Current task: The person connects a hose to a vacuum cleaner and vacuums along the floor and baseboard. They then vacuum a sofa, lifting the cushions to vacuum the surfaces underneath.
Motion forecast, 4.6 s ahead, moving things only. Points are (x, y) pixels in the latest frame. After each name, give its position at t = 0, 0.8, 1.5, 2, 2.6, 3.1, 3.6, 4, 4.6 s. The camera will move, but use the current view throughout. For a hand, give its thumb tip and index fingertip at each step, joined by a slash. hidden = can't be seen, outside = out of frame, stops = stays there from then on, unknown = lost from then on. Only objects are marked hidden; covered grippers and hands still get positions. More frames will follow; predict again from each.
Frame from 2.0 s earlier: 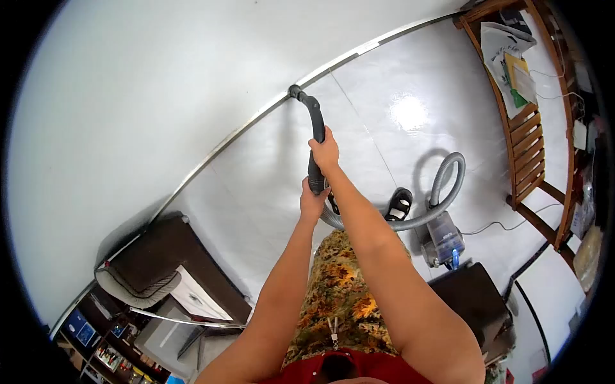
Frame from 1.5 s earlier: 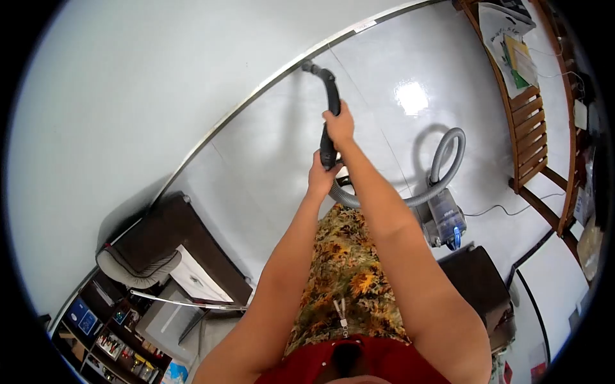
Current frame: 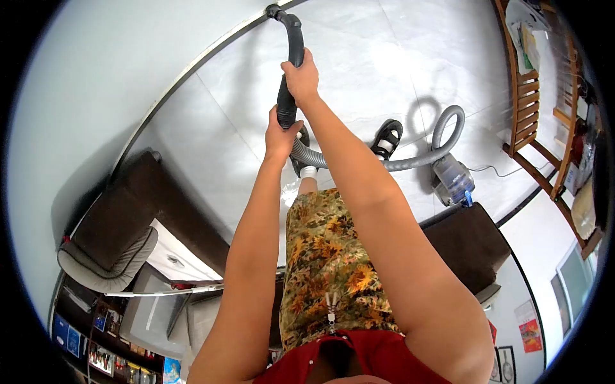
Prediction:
grey vacuum hose with black handle and nozzle: (286, 102) (234, 151) (261, 115) (218, 133) (268, 158) (268, 134) (246, 118) (281, 88) (245, 84)
left hand: (300, 123)/(284, 108) (257, 153)/(243, 145) (312, 159)/(299, 149) (273, 160)/(262, 148) (262, 156)/(254, 147) (250, 143)/(249, 135) (230, 143)/(223, 128) (226, 145)/(220, 132) (235, 162)/(231, 151)
right hand: (285, 65)/(300, 51) (206, 121)/(214, 99) (259, 135)/(268, 118) (226, 148)/(231, 135) (221, 143)/(223, 138) (219, 126)/(219, 121) (205, 117)/(207, 113) (236, 87)/(235, 80) (251, 94)/(250, 80)

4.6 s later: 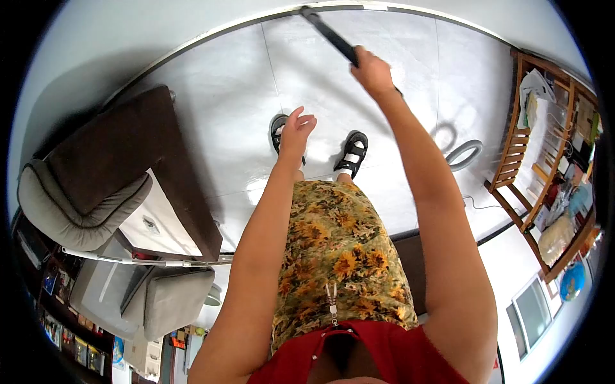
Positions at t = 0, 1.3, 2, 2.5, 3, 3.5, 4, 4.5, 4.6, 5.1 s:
grey vacuum hose with black handle and nozzle: (350, 54) (263, 50) (280, 43) (304, 46) (244, 67) (251, 45) (200, 77) (214, 56) (227, 57) (215, 96)
left hand: (315, 119)/(302, 109) (285, 169)/(279, 161) (310, 212)/(303, 201) (313, 231)/(301, 220) (311, 231)/(301, 222) (307, 227)/(297, 219) (303, 227)/(293, 221) (249, 148)/(254, 144) (233, 108)/(244, 106) (190, 78)/(201, 84)
right hand: (352, 65)/(357, 52) (273, 58)/(274, 48) (291, 52)/(292, 42) (312, 60)/(312, 42) (198, 73)/(198, 61) (260, 57)/(260, 41) (162, 91)/(160, 80) (225, 65)/(224, 51) (237, 68)/(238, 56) (215, 108)/(207, 82)

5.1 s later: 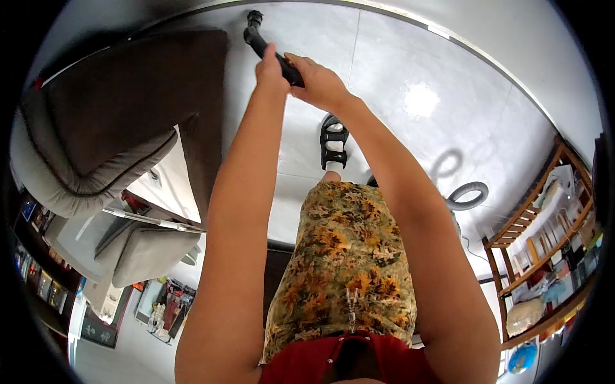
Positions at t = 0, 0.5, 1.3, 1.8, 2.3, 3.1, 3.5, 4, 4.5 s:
grey vacuum hose with black handle and nozzle: (291, 74) (302, 66) (417, 104) (453, 118) (379, 102) (475, 113) (501, 123) (525, 141) (511, 135)
left hand: (267, 43)/(276, 53) (271, 38)/(270, 45) (397, 78)/(394, 78) (450, 88)/(444, 87) (364, 76)/(357, 77) (462, 89)/(453, 92) (491, 103)/(485, 106) (522, 122)/(515, 119) (510, 115)/(503, 114)
right hand: (290, 88)/(290, 57) (337, 87)/(336, 64) (441, 135)/(447, 113) (461, 156)/(473, 138) (405, 132)/(410, 110) (495, 140)/(498, 122) (512, 145)/(517, 131) (529, 165)/(537, 155) (516, 165)/(525, 152)

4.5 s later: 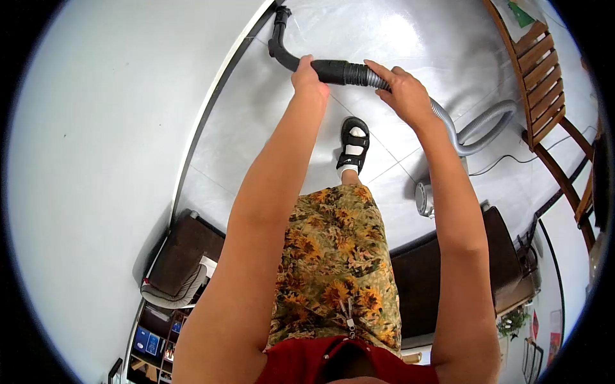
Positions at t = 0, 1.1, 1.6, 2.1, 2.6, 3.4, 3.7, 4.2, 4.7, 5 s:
grey vacuum hose with black handle and nozzle: (333, 72) (291, 179) (289, 327) outside outside (233, 362) (221, 348) (199, 321) (209, 295) (208, 297)
left hand: (310, 54)/(313, 58) (264, 148)/(266, 149) (242, 320)/(248, 317) outside outside (219, 368)/(224, 361) (208, 349)/(212, 345) (181, 317)/(186, 314) (194, 291)/(199, 290) (194, 294)/(196, 291)
right hand: (383, 91)/(369, 61) (322, 209)/(311, 176) (323, 336)/(324, 313) (313, 383)/(306, 375) (319, 377)/(302, 371) (240, 358)/(225, 355) (227, 349)/(213, 342) (204, 325)/(202, 319) (215, 299)/(214, 293) (213, 301)/(217, 296)

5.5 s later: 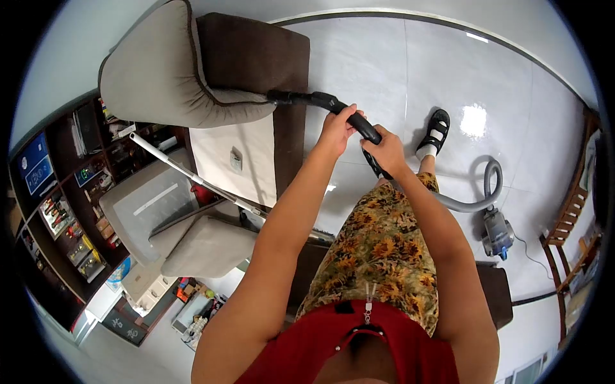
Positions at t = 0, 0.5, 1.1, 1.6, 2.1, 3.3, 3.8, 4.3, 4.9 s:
grey vacuum hose with black handle and nozzle: (365, 128) (360, 90) (365, 111) (370, 156) (371, 138) (371, 93) (351, 90) (354, 60) (361, 75)
left hand: (354, 105)/(354, 108) (351, 60)/(347, 63) (356, 73)/(351, 70) (349, 127)/(352, 127) (350, 129)/(355, 129) (350, 120)/(351, 119) (273, 75)/(268, 64) (204, 35)/(188, 15) (211, 43)/(190, 22)
right hand: (363, 141)/(371, 138) (352, 100)/(358, 102) (356, 84)/(360, 90) (357, 133)/(363, 134) (358, 113)/(361, 118) (365, 99)/(373, 100) (351, 99)/(358, 98) (351, 68)/(359, 69) (360, 81)/(364, 77)

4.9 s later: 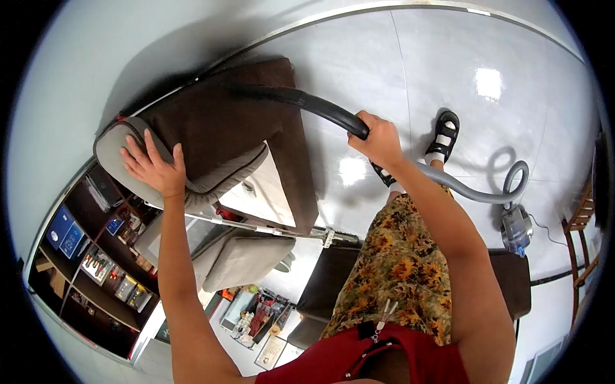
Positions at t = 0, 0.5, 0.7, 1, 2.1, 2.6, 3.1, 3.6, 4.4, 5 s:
grey vacuum hose with black handle and nozzle: (353, 124) (344, 136) (359, 129) (349, 120) (354, 155) (426, 167) (509, 298) (483, 324) (411, 330) (392, 349)
left hand: (179, 141)/(147, 128) (179, 142)/(152, 126) (180, 141)/(153, 125) (181, 141)/(155, 126) (193, 136)/(167, 119) (206, 128)/(181, 110) (383, 211)/(399, 180) (469, 313)/(482, 302) (436, 314)/(436, 317) (394, 339)/(400, 334)
right hand: (352, 133)/(357, 125) (345, 149)/(348, 134) (361, 139)/(366, 131) (347, 130)/(354, 122) (362, 165)/(365, 153) (424, 186)/(434, 176) (504, 301)/(504, 299) (492, 342)/(491, 333) (400, 342)/(396, 339) (387, 362)/(380, 359)

